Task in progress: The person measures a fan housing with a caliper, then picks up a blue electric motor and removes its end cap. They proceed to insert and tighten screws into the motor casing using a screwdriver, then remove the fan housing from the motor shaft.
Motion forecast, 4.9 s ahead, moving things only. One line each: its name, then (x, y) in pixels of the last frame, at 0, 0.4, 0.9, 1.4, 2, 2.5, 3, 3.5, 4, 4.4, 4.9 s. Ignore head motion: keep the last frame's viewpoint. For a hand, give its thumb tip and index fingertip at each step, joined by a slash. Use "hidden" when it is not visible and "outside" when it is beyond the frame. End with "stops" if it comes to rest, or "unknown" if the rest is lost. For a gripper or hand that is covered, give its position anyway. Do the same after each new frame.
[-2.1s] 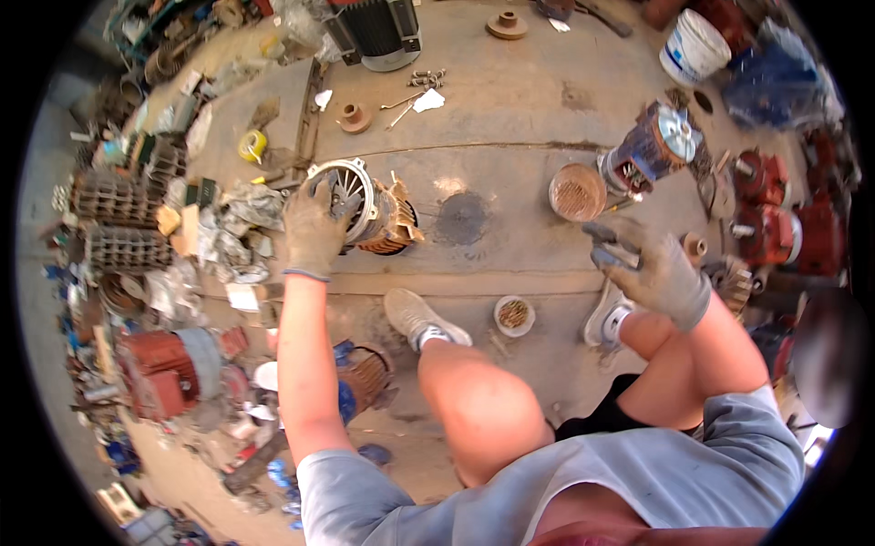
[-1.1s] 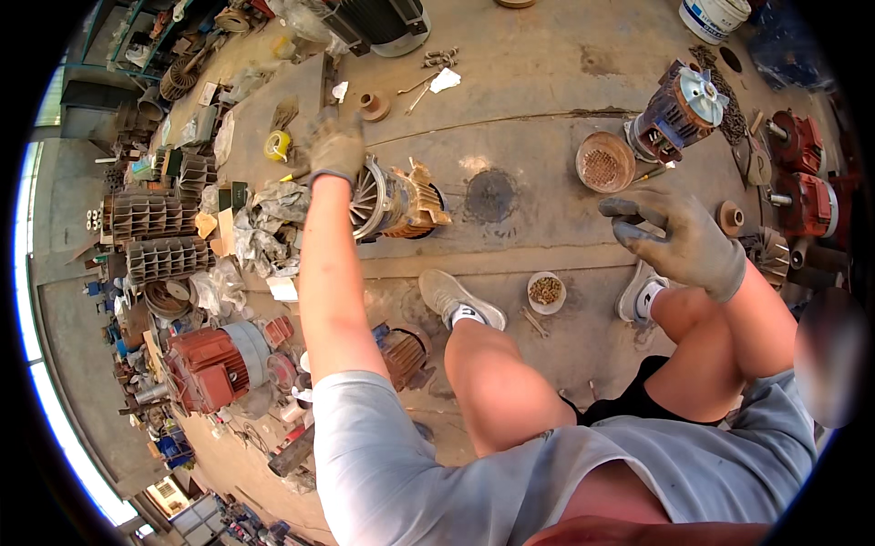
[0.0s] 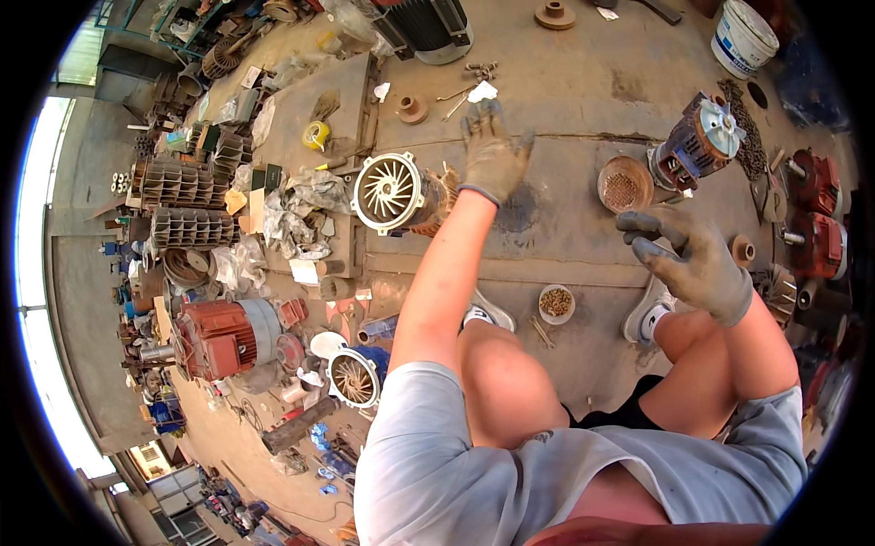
steel vernier caliper: hidden hidden hidden hidden hidden hidden (349, 505) (341, 476) (311, 489) (308, 496) (392, 242)
left hand: (528, 131)/(488, 101) (390, 161)/(363, 152) (386, 198)/(352, 212) (396, 181)/(383, 201) (574, 225)/(566, 198) (555, 308)/(541, 266) (424, 486)/(411, 479) (365, 473)/(356, 471) (343, 481)/(347, 480) (384, 441)/(378, 423) (357, 238)/(370, 226)
right hand: (645, 250)/(631, 222) (658, 244)/(644, 213) (726, 200)/(719, 180) (710, 182)/(707, 153) (723, 456)/(720, 448) (723, 455)/(716, 447) (807, 312)/(797, 308) (682, 428)/(660, 407) (701, 516)/(693, 493) (411, 469)/(388, 446) (462, 232)/(464, 215)

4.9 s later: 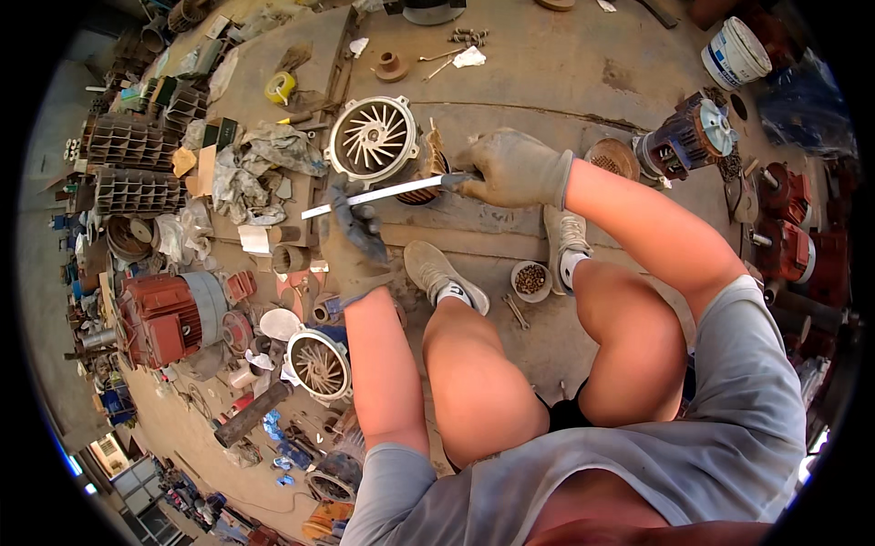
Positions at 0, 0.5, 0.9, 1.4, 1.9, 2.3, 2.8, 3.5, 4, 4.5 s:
steel vernier caliper: (387, 192) (382, 166) (376, 138) (368, 99) (380, 139) (380, 153) (352, 142) (341, 143) stops
left hand: (331, 191)/(345, 178) (317, 204)/(312, 196) (309, 168)/(308, 163) (302, 125)/(313, 118) (316, 166)/(315, 163) (307, 202)/(305, 198) (291, 226)/(296, 208) (504, 244)/(494, 216) (506, 265)/(485, 265) (494, 269)/(494, 280)
right hand: (465, 190)/(465, 171) (447, 153)/(440, 129) (432, 123)/(435, 111) (413, 90)/(422, 71) (436, 123)/(438, 103) (434, 105)/(440, 93) (432, 78)/(429, 74) (657, 367)/(653, 365) (814, 415)/(821, 386) (772, 265)/(770, 250)

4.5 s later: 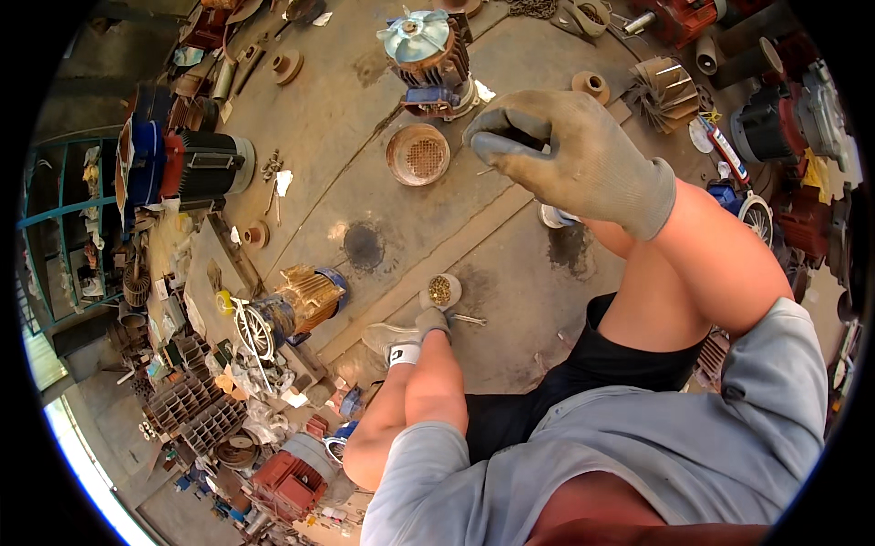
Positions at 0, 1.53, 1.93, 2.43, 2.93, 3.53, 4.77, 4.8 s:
small white cup of screws: (442, 291) (359, 163) stops
left hand: (428, 300)/(438, 305) (432, 235)/(441, 245) (555, 366)/(544, 375) (569, 321)/(558, 328) (542, 216)/(530, 220) (492, 204)/(480, 213) (546, 155)/(532, 159) (539, 157)/(525, 160)
right hand: (492, 155)/(486, 129) (548, 140)/(539, 119) (576, 156)/(561, 138) (424, 61)/(432, 55) outside outside (499, 97)/(524, 29) (487, 107)/(507, 33)

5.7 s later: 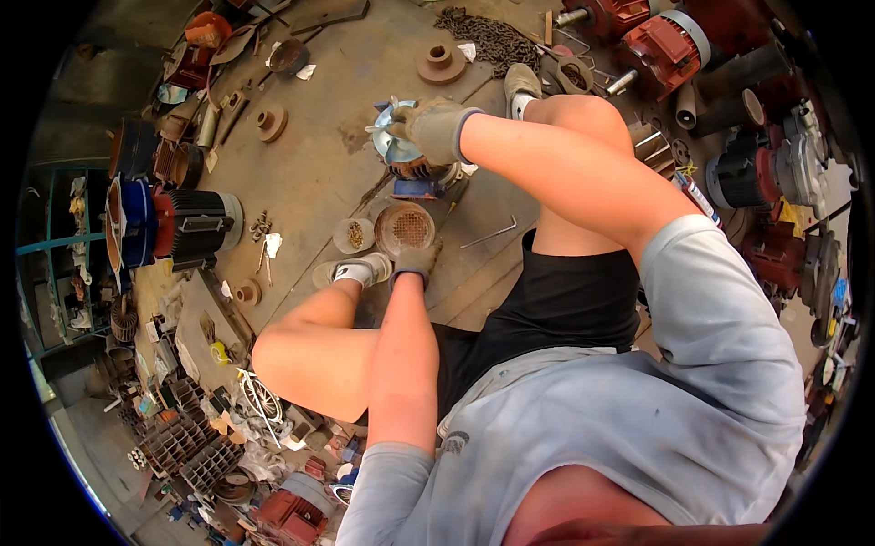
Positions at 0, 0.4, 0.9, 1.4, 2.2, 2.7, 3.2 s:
rusty perforated motor fan cover: (405, 229) (406, 235) (381, 194) (246, 159) (399, 165) (382, 175) (388, 174)
electric motor with light blue fan: (414, 153) (411, 151) (413, 144) (423, 146) (437, 117) (431, 135) (436, 140)
left hand: (435, 241)/(413, 240) (403, 246)/(411, 251) (382, 213)/(387, 213) (271, 188)/(280, 188) (309, 156)/(367, 149) (279, 179)/(345, 168) (310, 166)/(356, 173)
right hand: (445, 162)/(398, 134) (423, 153)/(399, 129) (422, 151)/(408, 125) (416, 108)/(422, 53) (429, 76)/(414, 108) (410, 127)/(396, 116) (421, 118)/(415, 109)

